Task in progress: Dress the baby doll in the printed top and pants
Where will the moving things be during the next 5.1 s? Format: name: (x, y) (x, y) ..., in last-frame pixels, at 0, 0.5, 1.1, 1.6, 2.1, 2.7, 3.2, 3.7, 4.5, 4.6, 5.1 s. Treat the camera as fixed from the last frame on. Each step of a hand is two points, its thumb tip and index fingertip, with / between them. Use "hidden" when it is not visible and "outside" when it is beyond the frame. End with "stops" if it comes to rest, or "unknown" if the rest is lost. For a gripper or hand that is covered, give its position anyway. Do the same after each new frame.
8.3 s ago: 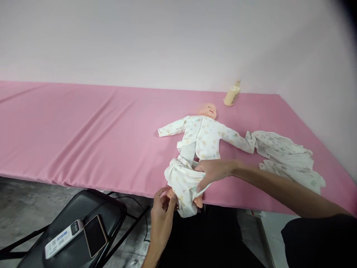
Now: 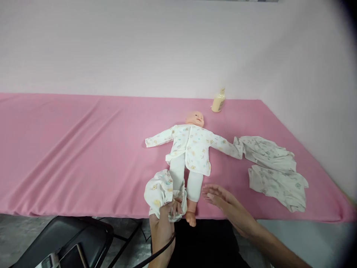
white printed baby pants: (162, 192) (167, 201) (171, 214) (176, 211) (181, 215) (182, 204) (182, 202) (182, 200) (185, 201) stops
left hand: (174, 201)/(173, 211) (183, 210)/(174, 200) (183, 220)/(175, 208) (181, 226)/(173, 206) (192, 231)/(183, 205) (201, 211)/(192, 196) (201, 207)/(198, 194) (202, 213)/(200, 200) (202, 214)/(199, 207) (200, 213)/(200, 211) (207, 226)/(203, 211)
right hand: (209, 194)/(203, 186) (208, 194)/(198, 194) (192, 194)/(194, 179) (193, 195)/(201, 173) (196, 197)/(205, 176) (204, 229)/(196, 209) (196, 224)/(195, 201) (200, 221)/(193, 198) (204, 213)/(201, 195) (205, 216)/(201, 192) (201, 207)/(206, 187)

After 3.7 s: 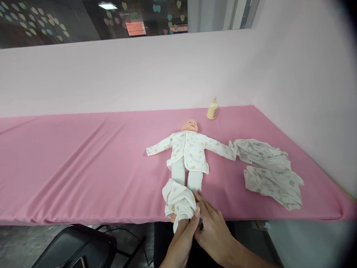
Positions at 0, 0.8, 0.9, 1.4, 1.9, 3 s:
white printed baby pants: (179, 200) (181, 201) (182, 201) (183, 201) (182, 200) (189, 189)
left hand: (195, 209)/(196, 200) (195, 210)/(195, 205) (194, 209)/(195, 209) (199, 219)/(198, 209) (200, 223)/(188, 210) (193, 219)/(189, 213)
right hand: (197, 220)/(189, 198) (201, 213)/(197, 196) (201, 216)/(197, 192) (198, 208)/(201, 187) (200, 209)/(195, 191) (208, 161)/(209, 164)

